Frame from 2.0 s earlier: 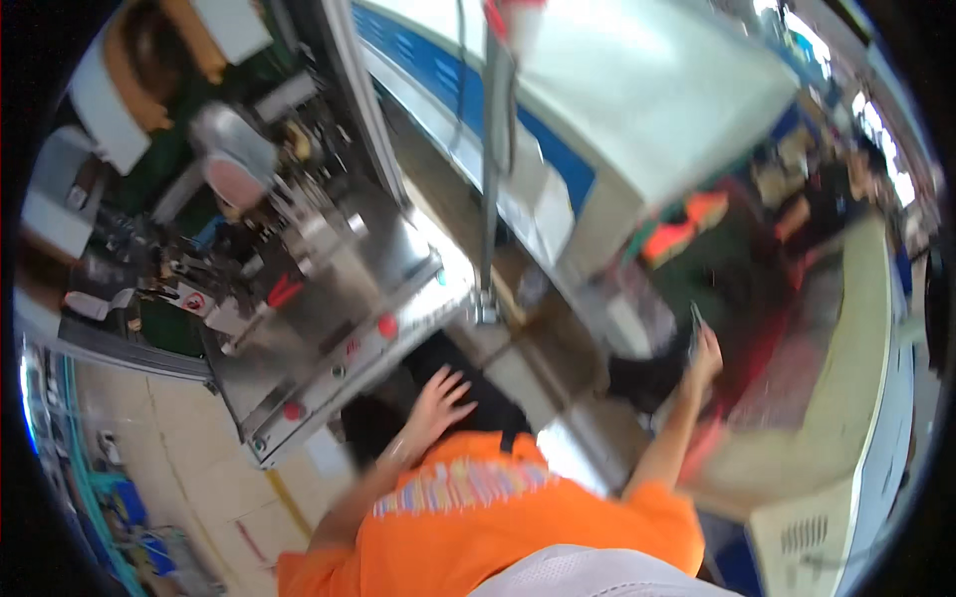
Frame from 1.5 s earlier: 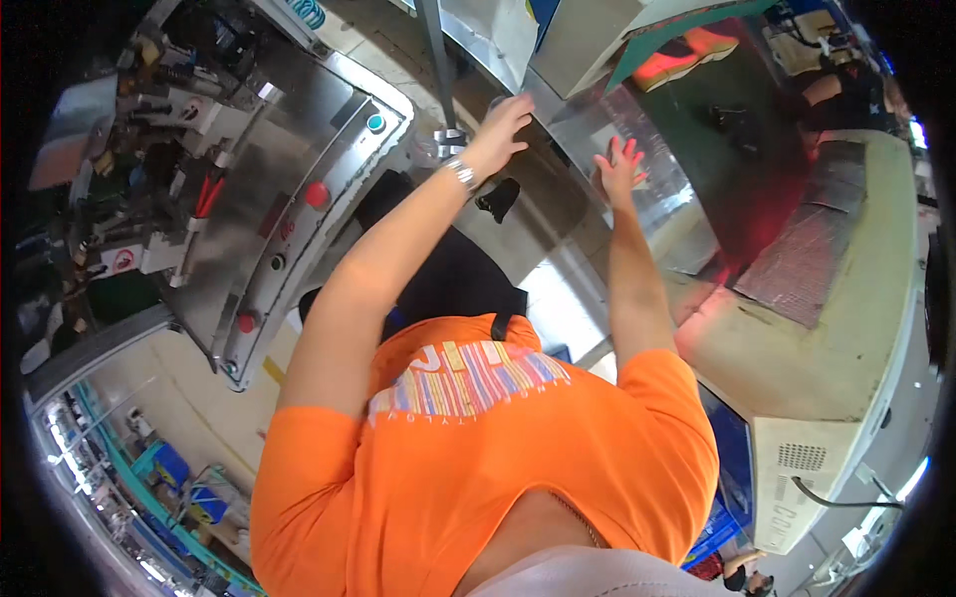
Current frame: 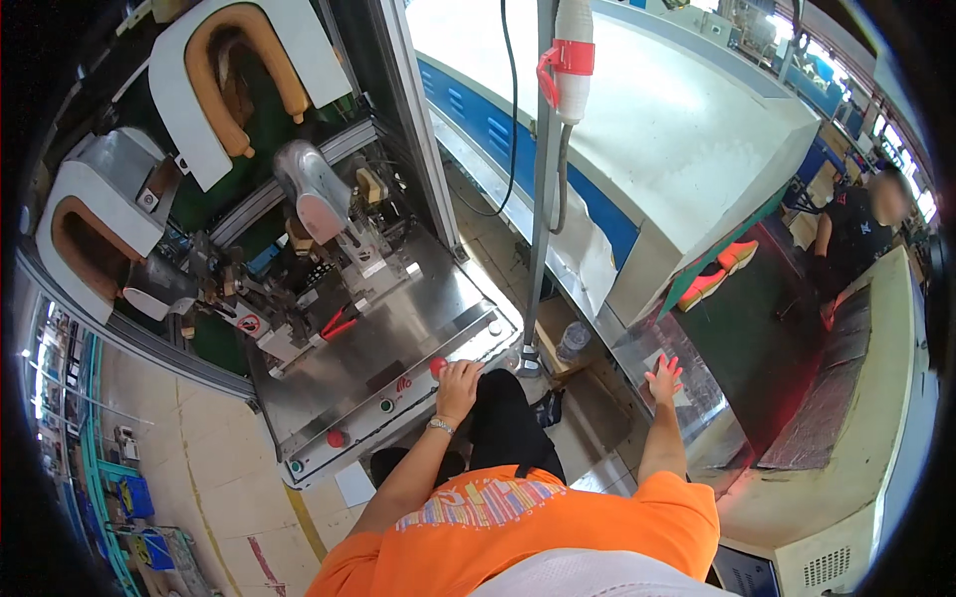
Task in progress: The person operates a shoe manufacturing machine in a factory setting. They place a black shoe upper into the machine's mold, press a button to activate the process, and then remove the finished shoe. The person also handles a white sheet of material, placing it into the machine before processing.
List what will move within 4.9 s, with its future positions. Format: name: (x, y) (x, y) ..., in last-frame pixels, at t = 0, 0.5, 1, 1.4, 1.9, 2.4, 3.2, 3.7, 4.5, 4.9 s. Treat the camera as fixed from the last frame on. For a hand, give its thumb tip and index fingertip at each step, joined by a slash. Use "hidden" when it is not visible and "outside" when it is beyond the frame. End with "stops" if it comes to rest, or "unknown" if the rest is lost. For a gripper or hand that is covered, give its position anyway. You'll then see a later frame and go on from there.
black leather boot upper: (547, 407) (547, 407) (547, 407) (547, 407) (547, 407) (547, 407) (549, 407) (568, 379) (556, 323) (454, 319)
left hand: (478, 375)/(481, 365) (475, 376)/(477, 365) (471, 376)/(472, 365) (470, 376)/(475, 364) (472, 376)/(477, 361) (483, 372)/(486, 353) (484, 380)/(484, 362) (486, 375)/(487, 359) (478, 295)/(537, 308) (417, 291)/(448, 271)
right hand: (644, 377)/(663, 354) (651, 373)/(666, 352) (641, 376)/(659, 355) (642, 374)/(660, 353) (642, 374)/(661, 352) (645, 375)/(663, 353) (530, 427)/(537, 415) (573, 385)/(579, 377) (633, 413)/(643, 411) (592, 342)/(583, 322)

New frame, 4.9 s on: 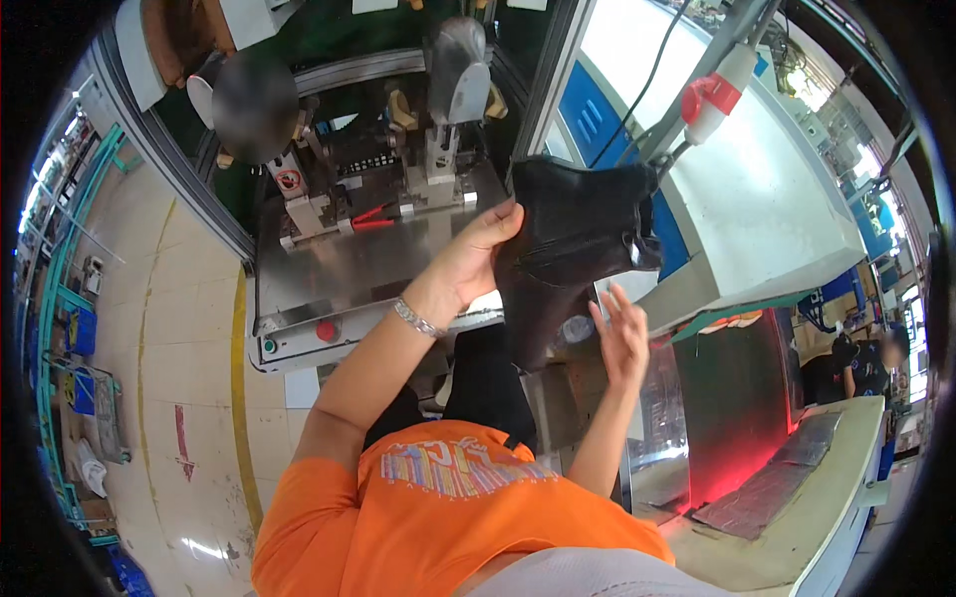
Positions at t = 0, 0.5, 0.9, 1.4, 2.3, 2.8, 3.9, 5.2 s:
black leather boot upper: (568, 246) (471, 370) (456, 362) (455, 375) (452, 102) (468, 83) (460, 80) (441, 68)
left hand: (519, 210)/(549, 207) (441, 330)/(466, 319) (450, 333)/(465, 322) (432, 317)/(434, 320) (413, 62)/(394, 47) (484, 173)/(496, 120) (464, 208)/(482, 157) (388, 316)/(382, 299)
right hand: (629, 331)/(627, 310) (507, 292)/(491, 296) (499, 310)/(481, 305) (505, 318)/(503, 305) (498, 58)/(484, 59) (479, 163)/(452, 161) (475, 154)/(447, 163) (535, 279)/(553, 272)

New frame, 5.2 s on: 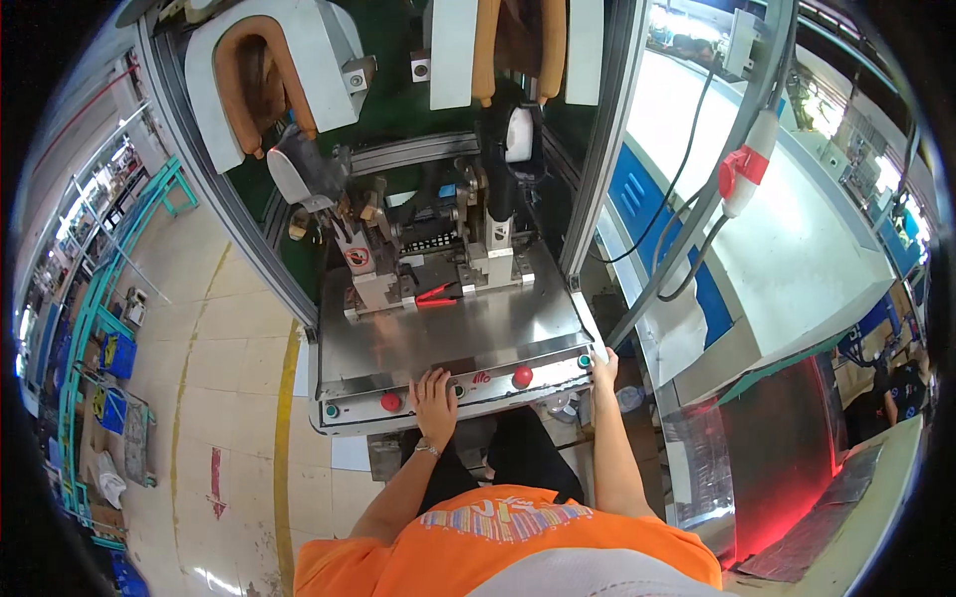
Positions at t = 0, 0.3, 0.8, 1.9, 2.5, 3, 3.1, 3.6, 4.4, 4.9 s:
black leather boot upper: hidden hidden hidden hidden hidden (761, 500) (751, 502) (730, 503) (618, 397) (460, 451)
left hand: (452, 389)/(447, 373) (452, 389)/(447, 374) (453, 389)/(448, 373) (451, 391)/(448, 373) (446, 390)/(445, 372) (437, 384)/(435, 369) (429, 385)/(428, 371) (429, 384)/(432, 375) (586, 347)/(605, 368) (486, 403)/(460, 403)
right hand: (589, 353)/(606, 346) (612, 356)/(608, 357) (613, 354)/(609, 356) (614, 357)/(610, 361) (607, 359)/(605, 359) (715, 483)/(714, 483) (729, 498)/(728, 499) (741, 525)/(743, 528) (643, 448)/(635, 440) (504, 396)/(482, 369)

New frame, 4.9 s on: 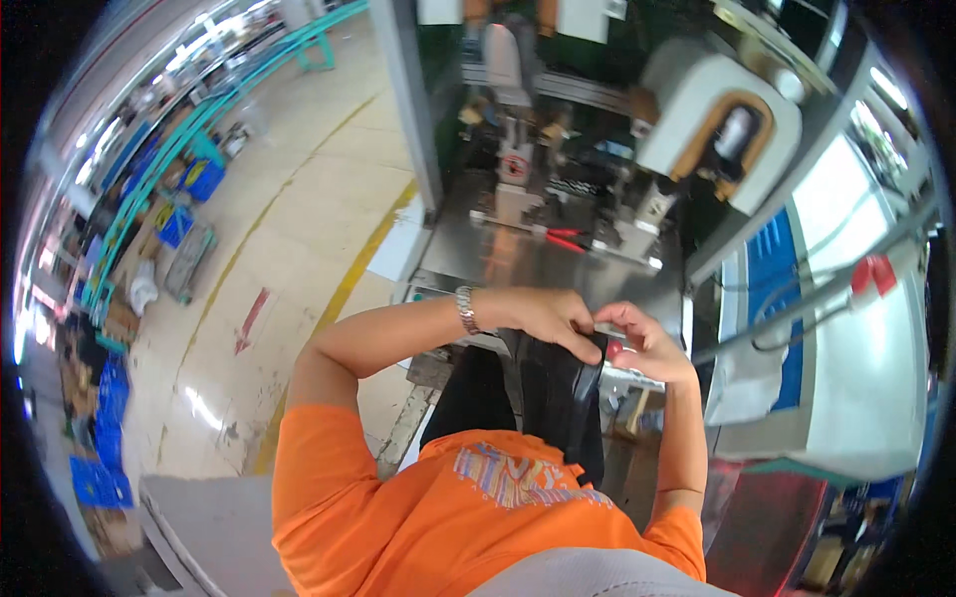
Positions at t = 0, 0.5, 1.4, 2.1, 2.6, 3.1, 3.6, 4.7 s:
black leather boot upper: (565, 396) (491, 415) (466, 343) (480, 82) (502, 73) (511, 95) (482, 65) (496, 50)
left hand: (592, 359)/(563, 347) (522, 361)/(512, 363) (460, 300)/(497, 296) (463, 50)/(473, 41) (482, 35)/(477, 28) (488, 44)/(483, 42) (479, 122)/(474, 89) (486, 159)/(507, 110)
right hand: (613, 361)/(602, 325) (555, 377)/(544, 370) (567, 286)/(544, 275) (537, 64)/(541, 53) (554, 41)/(559, 36) (558, 60)/(561, 57) (519, 154)/(513, 136) (525, 146)/(522, 150)

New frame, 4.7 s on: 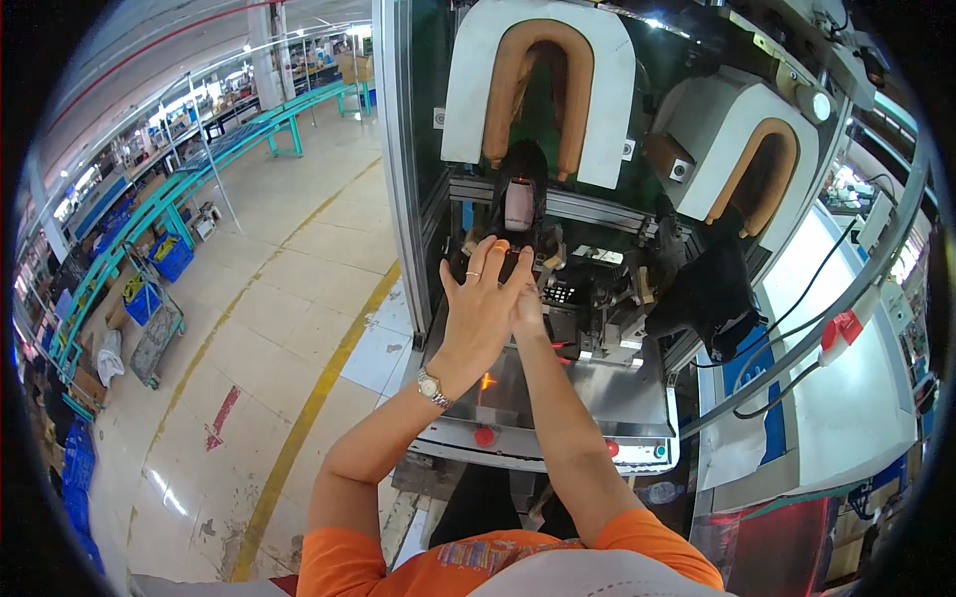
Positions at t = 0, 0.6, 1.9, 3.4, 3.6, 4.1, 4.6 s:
black leather boot upper: (711, 291) (711, 291) (759, 382) (752, 568) hidden hidden hidden
black leather boot upper: (521, 194) (516, 200) (543, 234) stops
left hand: (500, 298)/(523, 252) (506, 300)/(524, 251) (521, 445)/(516, 411) (595, 488)/(600, 485) (591, 473)/(595, 467) outside outside
right hand: (517, 267)/(515, 271) (527, 270)/(521, 272) (745, 400)/(753, 384) (770, 558)/(768, 562) (811, 510)/(803, 535) (714, 536)/(716, 530) (695, 478)/(694, 465)

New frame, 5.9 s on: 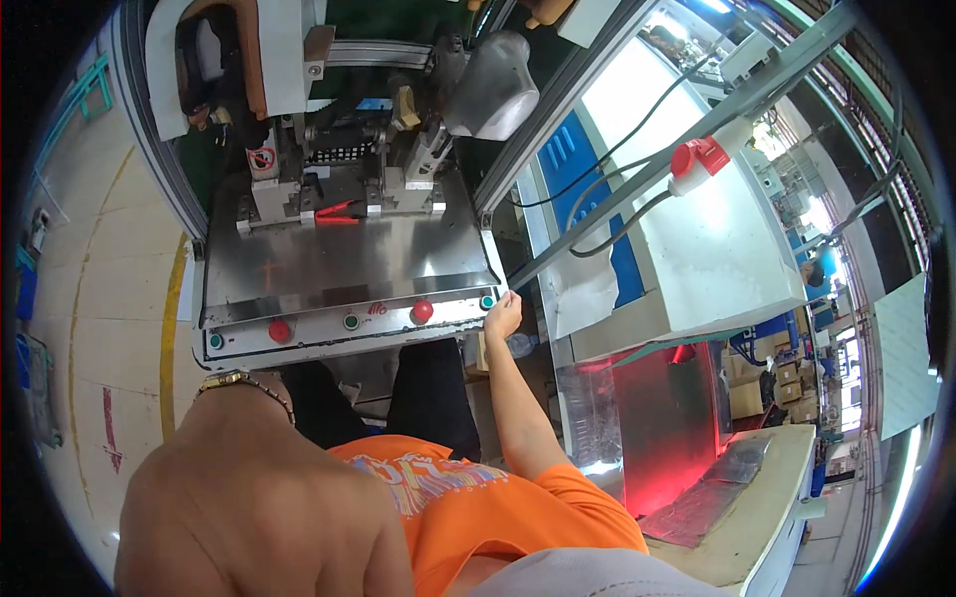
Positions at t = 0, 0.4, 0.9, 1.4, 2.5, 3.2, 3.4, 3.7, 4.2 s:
white sheet with shiny back: (580, 287) (580, 287) (584, 295) (553, 386) (132, 368) (244, 379) (223, 397) (220, 408) (246, 395)
right hand: (508, 292)/(509, 292) (517, 291)/(525, 286) (613, 278)/(610, 277) (581, 390)/(574, 370) (471, 295)/(472, 289) (462, 298)/(466, 285) stops

